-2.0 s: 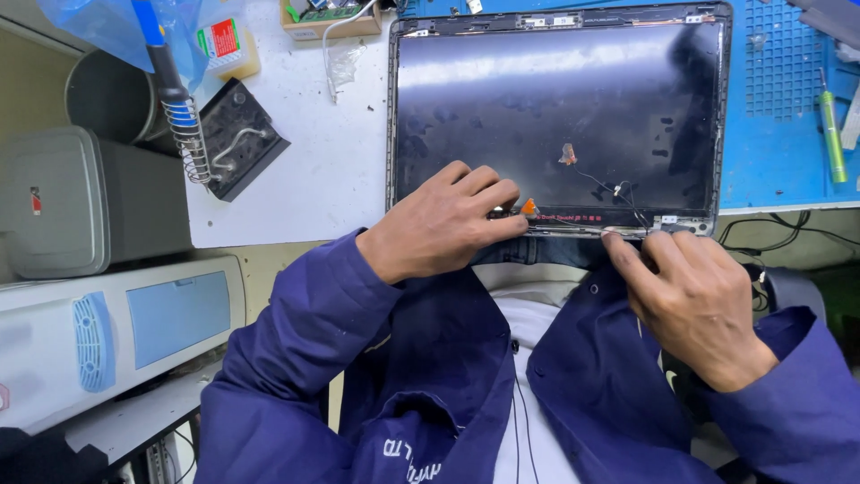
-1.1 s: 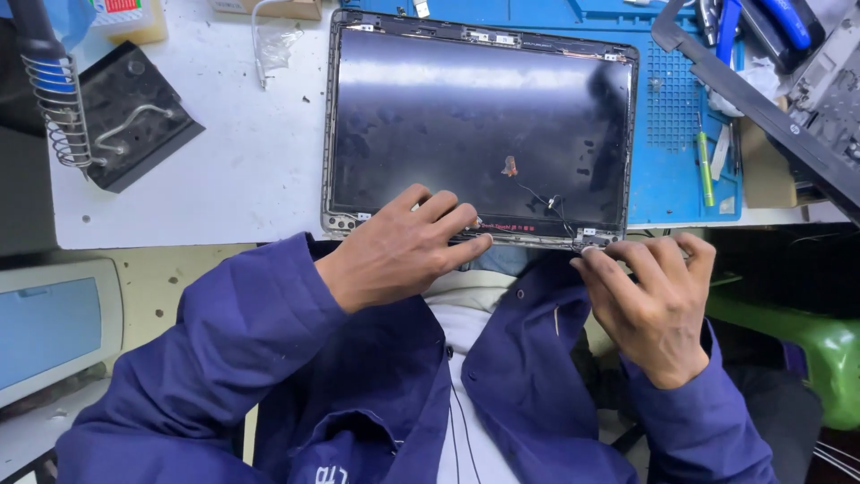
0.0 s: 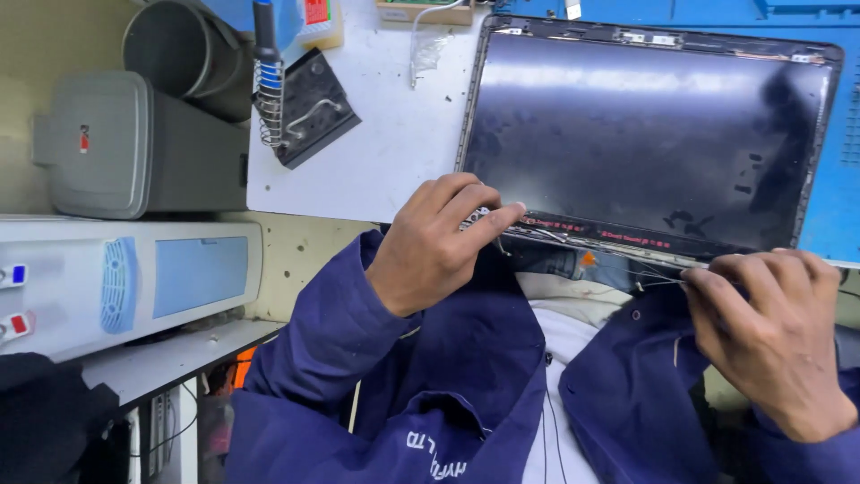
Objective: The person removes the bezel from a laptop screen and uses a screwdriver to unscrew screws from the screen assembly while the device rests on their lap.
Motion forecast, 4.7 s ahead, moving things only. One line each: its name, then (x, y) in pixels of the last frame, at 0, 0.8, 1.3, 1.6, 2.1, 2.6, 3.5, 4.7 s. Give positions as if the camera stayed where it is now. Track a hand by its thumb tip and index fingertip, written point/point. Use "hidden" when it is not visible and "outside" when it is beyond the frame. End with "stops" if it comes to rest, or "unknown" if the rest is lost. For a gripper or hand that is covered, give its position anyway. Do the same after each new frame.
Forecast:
laptop screen assembly: (645, 145) (650, 138) (658, 142) (647, 146) (624, 149) (623, 150) (681, 139) (699, 116)
thin wires with orange tag: (587, 258) (591, 253) (594, 258) (639, 187) (639, 187) (639, 187) (639, 187) (627, 187)
left hand: (466, 208)/(514, 207) (500, 254)/(497, 224) (476, 228)/(471, 222) (482, 263)/(478, 182) (477, 232)/(476, 216) (487, 244)/(479, 218) (810, 274)/(803, 277) (761, 235)/(774, 242)
right hand: (689, 282)/(693, 278) (667, 292)/(674, 259) (673, 300)/(681, 266) (759, 294)/(772, 260) outside outside outside (837, 292)/(841, 282)

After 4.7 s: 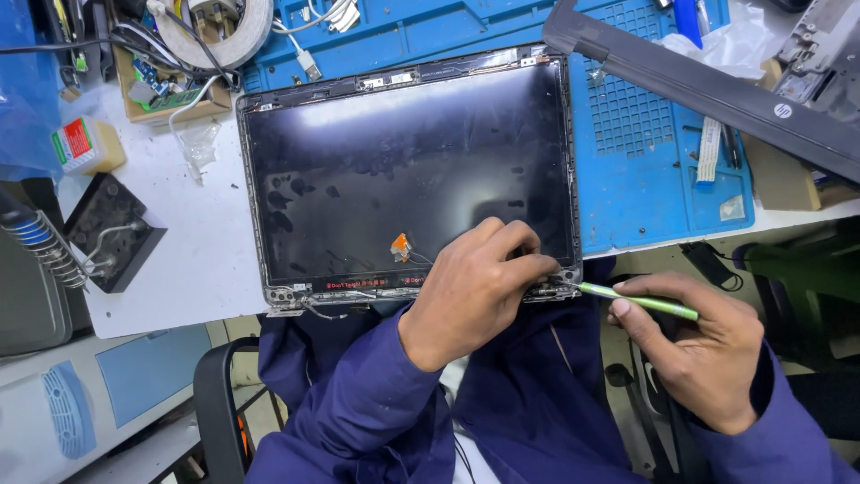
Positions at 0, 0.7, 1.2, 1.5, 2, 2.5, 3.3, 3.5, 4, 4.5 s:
green screwdriver: (632, 298) (621, 317) (613, 317) (606, 315) (623, 315) (613, 315) (613, 311) (611, 310) (608, 309) (617, 311)
left hand: (534, 260)/(548, 263) (518, 260)/(550, 264) (521, 260)/(549, 263) (516, 261)/(549, 264) (525, 260)/(548, 262) (515, 263)/(550, 267) (523, 264)/(548, 271) (530, 267)/(549, 275) (544, 272)/(541, 281) (514, 261)/(540, 270)
right hand: (613, 300)/(619, 288) (604, 315)/(611, 315) (602, 308)/(600, 319) (592, 305)/(592, 314) (606, 311)/(614, 307) (595, 311)/(602, 312) (601, 304)/(604, 307) (600, 304)/(605, 307) (603, 307)/(606, 305) (608, 303)/(611, 307)

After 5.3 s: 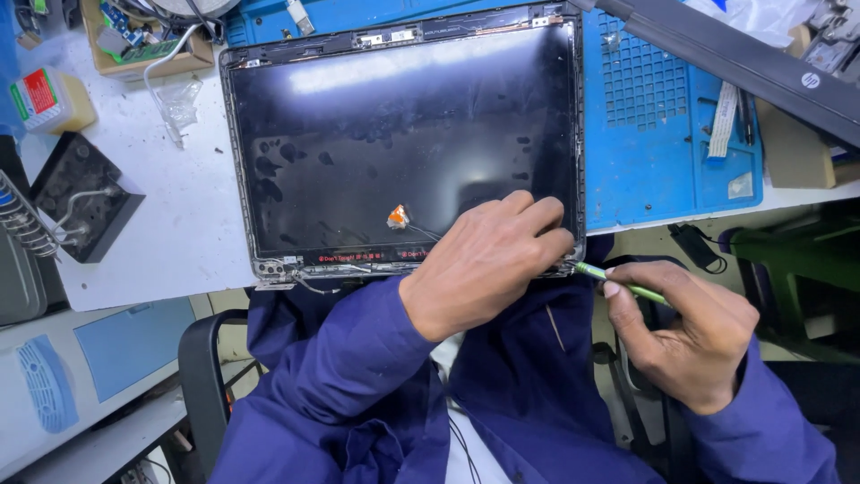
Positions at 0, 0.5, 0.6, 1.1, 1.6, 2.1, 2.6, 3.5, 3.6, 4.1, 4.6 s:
green screwdriver: (622, 282) (623, 283) (627, 289) (634, 284) (632, 283) (635, 282) (643, 290) (632, 294) stops
thin wires with orange tag: (396, 216) (400, 218) (400, 218) (399, 217) (396, 222) (397, 217) (395, 217) (388, 241) stops
left hand: (528, 240)/(537, 257) (522, 248)/(544, 262) (519, 245)/(544, 259) (517, 245)/(544, 258) (521, 237)/(555, 248) (519, 238)/(549, 256) (518, 234)/(540, 256) (476, 236)/(518, 237) (484, 231)/(521, 232) (521, 245)/(522, 263) (481, 240)/(507, 243)

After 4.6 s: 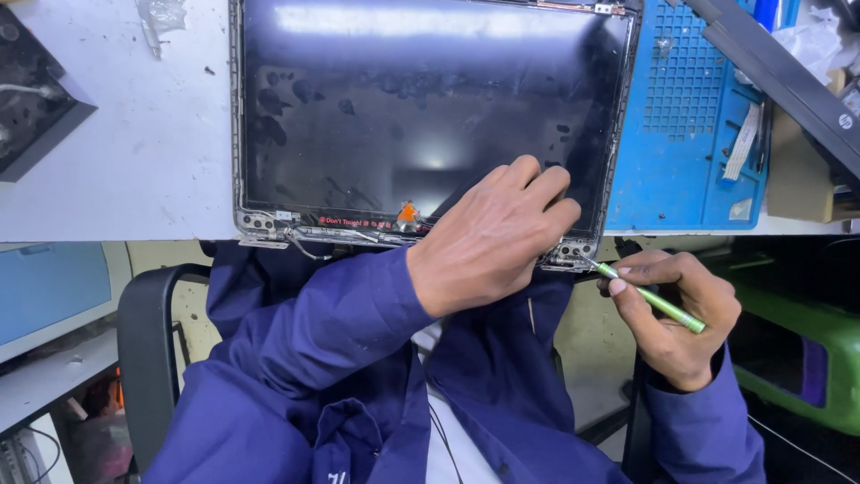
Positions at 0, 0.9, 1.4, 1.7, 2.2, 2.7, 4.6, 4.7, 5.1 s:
laptop screen assembly: (430, 118) (418, 116) (411, 118) (410, 117) (403, 117) (382, 122) (428, 35) (433, 35) (423, 24)
green screwdriver: (646, 294) (657, 291) (661, 289) (661, 297) (675, 308) (738, 289) hidden hidden hidden
thin wires with orange tag: (406, 212) (418, 198) (434, 182) (432, 175) (417, 223) hidden (443, 172) stops
left hand: (507, 224)/(539, 231) (519, 217)/(550, 230) (527, 223)/(545, 233) (541, 221)/(547, 217) (520, 236)/(520, 254) (399, 230)/(395, 187) (237, 119)/(226, 115) stops
right hand: (610, 277)/(630, 280) (624, 270)/(645, 278) (636, 265)/(654, 275) (636, 277)/(655, 285) (640, 286)/(674, 296) (698, 252)/(718, 256) unknown

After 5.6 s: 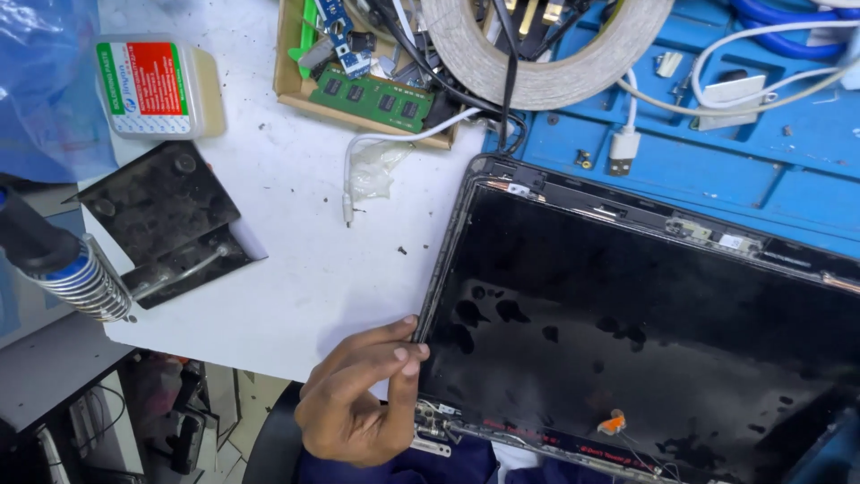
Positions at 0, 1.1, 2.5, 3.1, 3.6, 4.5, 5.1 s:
laptop screen assembly: (652, 336) (602, 381) (614, 373) (614, 373) (635, 374) (620, 334) (617, 337)
green screwdriver: hidden outside outside (829, 457) (802, 415) hidden hidden
left hand: (408, 356)/(403, 356) (390, 370)/(388, 369) outside outside outside/(424, 471) (364, 409)/(379, 388) (358, 407)/(373, 389)

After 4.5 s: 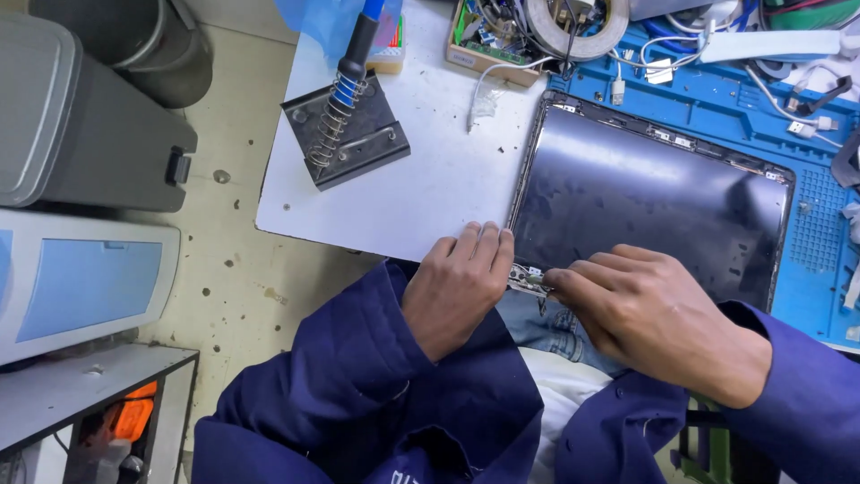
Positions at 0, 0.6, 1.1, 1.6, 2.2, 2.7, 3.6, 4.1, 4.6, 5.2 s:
laptop screen assembly: (648, 215) (647, 215) (646, 213) (648, 216) (650, 218) (649, 219) (640, 216) (642, 212) (628, 193) (614, 164)
green screwdriver: hidden hidden hidden hidden hidden hidden (542, 283) hidden hidden (569, 269)
left hand: (489, 263)/(507, 233) (491, 250)/(505, 231) (488, 254)/(503, 233) (478, 254)/(516, 233) (512, 254)/(517, 260) (513, 256)/(521, 263) (462, 238)/(475, 258) (466, 238)/(477, 258) (472, 240)/(483, 246) (522, 251)/(522, 260)
right hand: (558, 297)/(550, 284) (543, 301)/(550, 308) (539, 292)/(557, 297) (555, 305)/(549, 291) (554, 293)/(546, 283) (565, 294)/(558, 288) (550, 290)/(542, 280) (545, 286)/(539, 276) (517, 281)/(544, 276) (490, 273)/(520, 265)

